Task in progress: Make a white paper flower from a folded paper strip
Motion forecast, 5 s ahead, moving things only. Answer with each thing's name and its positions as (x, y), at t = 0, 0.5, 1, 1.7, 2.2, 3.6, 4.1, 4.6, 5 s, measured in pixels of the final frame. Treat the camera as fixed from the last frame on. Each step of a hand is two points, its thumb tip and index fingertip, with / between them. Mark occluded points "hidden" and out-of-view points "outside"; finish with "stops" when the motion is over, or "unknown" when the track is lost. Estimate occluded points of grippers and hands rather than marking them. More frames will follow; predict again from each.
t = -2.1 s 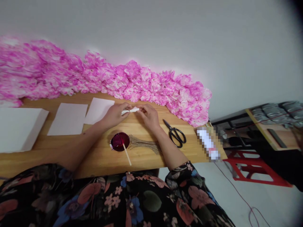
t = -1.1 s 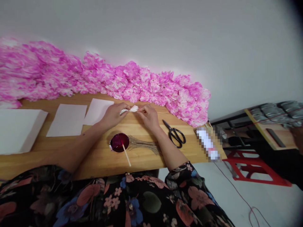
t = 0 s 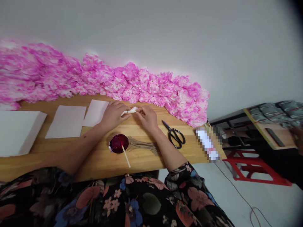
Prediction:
left hand: (129, 113)/(130, 110) (129, 113)/(131, 113) (129, 112)/(131, 112) (122, 105)/(123, 106) (123, 109)/(125, 111) (123, 109)/(123, 112) (123, 111)/(123, 112) (123, 110)/(126, 111) (127, 112)/(126, 111)
right hand: (136, 111)/(136, 113) (131, 115)/(130, 108) (134, 112)/(134, 112) (135, 112)/(134, 111) (134, 113)/(133, 112) (134, 113)/(133, 113) (133, 115)/(132, 114) (136, 112)/(134, 111) (136, 113)/(134, 111)

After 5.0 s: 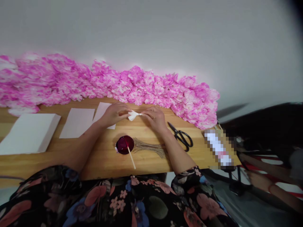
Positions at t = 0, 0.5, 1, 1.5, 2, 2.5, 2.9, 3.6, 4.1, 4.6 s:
left hand: (132, 114)/(132, 113) (132, 115)/(133, 111) (131, 116)/(136, 112) (129, 108)/(129, 102) (133, 110)/(132, 105) (131, 111)/(133, 103) (131, 113)/(135, 107) (128, 112)/(130, 112) (130, 115)/(131, 115) (133, 118)/(133, 117)
right hand: (141, 114)/(139, 113) (140, 116)/(139, 115) (136, 118)/(137, 117) (140, 115)/(140, 114) (138, 116)/(138, 115) (138, 115)/(138, 114) (138, 116)/(138, 115) stops

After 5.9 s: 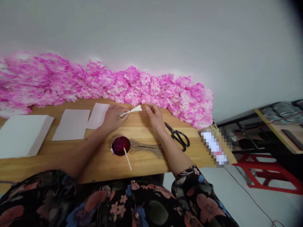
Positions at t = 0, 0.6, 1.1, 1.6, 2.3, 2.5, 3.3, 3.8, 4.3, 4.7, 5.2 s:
left hand: (129, 113)/(129, 114) (133, 115)/(134, 115) (130, 111)/(128, 113) (132, 114)/(132, 113) (132, 116)/(132, 109) (132, 116)/(131, 109) (134, 115)/(133, 117) (130, 116)/(129, 120) (133, 117)/(127, 121) (130, 116)/(130, 121) (134, 117)/(129, 122)
right hand: (145, 107)/(143, 105) (137, 113)/(136, 114) (136, 115)/(136, 117) (135, 115)/(133, 110) (136, 115)/(135, 116) (136, 116)/(135, 117) (138, 113)/(136, 115) (136, 115)/(133, 116) (134, 117)/(132, 119) (136, 114)/(135, 115) (135, 115)/(133, 115)

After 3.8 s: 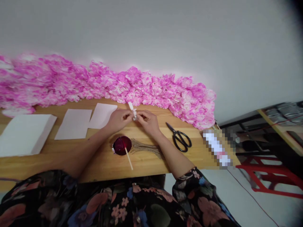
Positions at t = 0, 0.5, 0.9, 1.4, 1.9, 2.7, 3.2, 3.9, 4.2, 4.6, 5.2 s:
right hand: (137, 115)/(134, 117) (135, 117)/(133, 119) (137, 115)/(136, 116) (136, 115)/(134, 115) (143, 107)/(141, 115) (142, 108)/(144, 117) (137, 115)/(142, 121) (135, 114)/(140, 120) (136, 115)/(141, 121) (139, 111)/(140, 118) (139, 111)/(139, 119)

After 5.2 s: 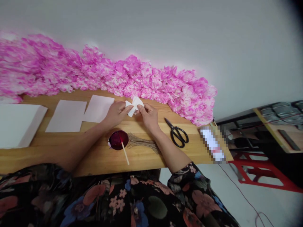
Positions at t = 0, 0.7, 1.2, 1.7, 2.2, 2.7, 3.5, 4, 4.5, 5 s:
folded white paper strip: (134, 107) (134, 111) (133, 111) (138, 109) (133, 106) (135, 107) (135, 109) (132, 102) stops
left hand: (132, 106)/(126, 113) (133, 106)/(127, 115) (130, 103)/(127, 112) (127, 99)/(127, 111) (134, 108)/(130, 113) (131, 103)/(130, 112) (132, 109)/(130, 116) (129, 104)/(131, 112) (128, 102)/(136, 107) (130, 104)/(133, 113)
right hand: (137, 104)/(138, 112) (135, 107)/(134, 111) (136, 107)/(136, 112) (141, 102)/(146, 112) (135, 107)/(138, 112) (137, 106)/(143, 114) (137, 106)/(142, 113) (145, 105)/(141, 110) (127, 179)/(127, 169) (130, 108)/(129, 109)

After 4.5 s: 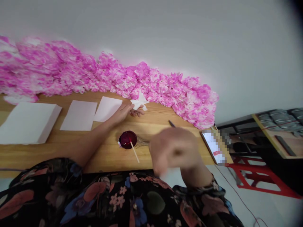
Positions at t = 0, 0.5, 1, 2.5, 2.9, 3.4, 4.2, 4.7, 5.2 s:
folded white paper strip: (140, 103) (140, 103) (142, 111) (139, 111) (139, 114) stops
left hand: (136, 104)/(143, 109) (139, 106)/(140, 115) (141, 107)/(142, 112) (138, 110)/(138, 113) stops
right hand: (145, 173)/(142, 165) (138, 110)/(137, 111) (144, 107)/(142, 106) (142, 110)/(137, 109) (141, 112)/(138, 112) (141, 112)/(139, 113) stops

